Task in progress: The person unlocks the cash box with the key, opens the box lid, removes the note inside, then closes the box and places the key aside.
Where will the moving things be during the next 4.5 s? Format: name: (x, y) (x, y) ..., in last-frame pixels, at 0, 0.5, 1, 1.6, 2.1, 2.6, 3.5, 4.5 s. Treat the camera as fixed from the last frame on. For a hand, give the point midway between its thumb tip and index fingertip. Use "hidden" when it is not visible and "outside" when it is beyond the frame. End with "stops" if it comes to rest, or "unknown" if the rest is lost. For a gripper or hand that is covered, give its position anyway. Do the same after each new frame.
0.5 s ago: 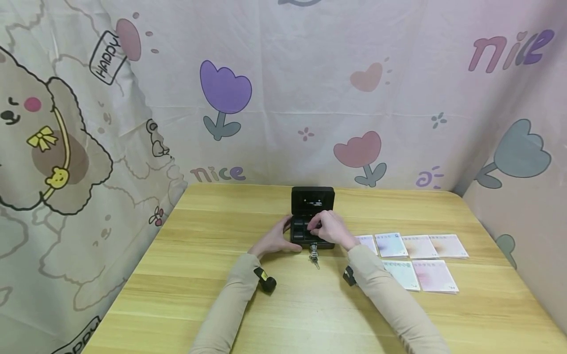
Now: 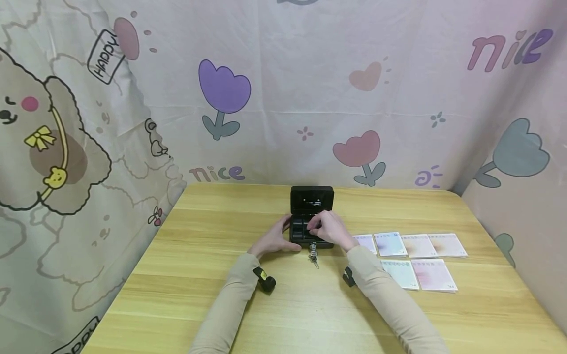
left hand: (291, 232) (291, 232) (291, 232) (291, 232) (287, 210) (287, 193) (290, 201) (289, 224)
right hand: (304, 233) (303, 232) (310, 222) (327, 201) (332, 193) (330, 193) (329, 204) (327, 223)

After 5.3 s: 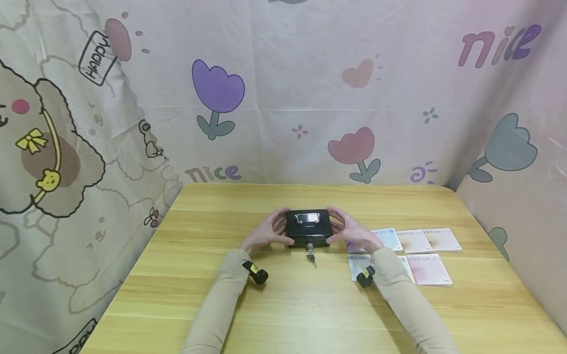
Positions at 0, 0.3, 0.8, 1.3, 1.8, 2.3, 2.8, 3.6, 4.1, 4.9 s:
black metal cash box: (308, 228) (308, 228) (308, 227) (307, 221) (305, 219) (305, 218) (305, 218) (303, 217) (304, 217) (293, 214)
silver keys on a ring: (311, 256) (311, 256) (311, 256) (311, 256) (317, 243) stops
left hand: (285, 226) (285, 227) (286, 227) (286, 223) (287, 222) (287, 222) (287, 222) (287, 222) (286, 222) (276, 218)
right hand: (323, 226) (324, 228) (328, 226) (326, 231) (315, 241) stops

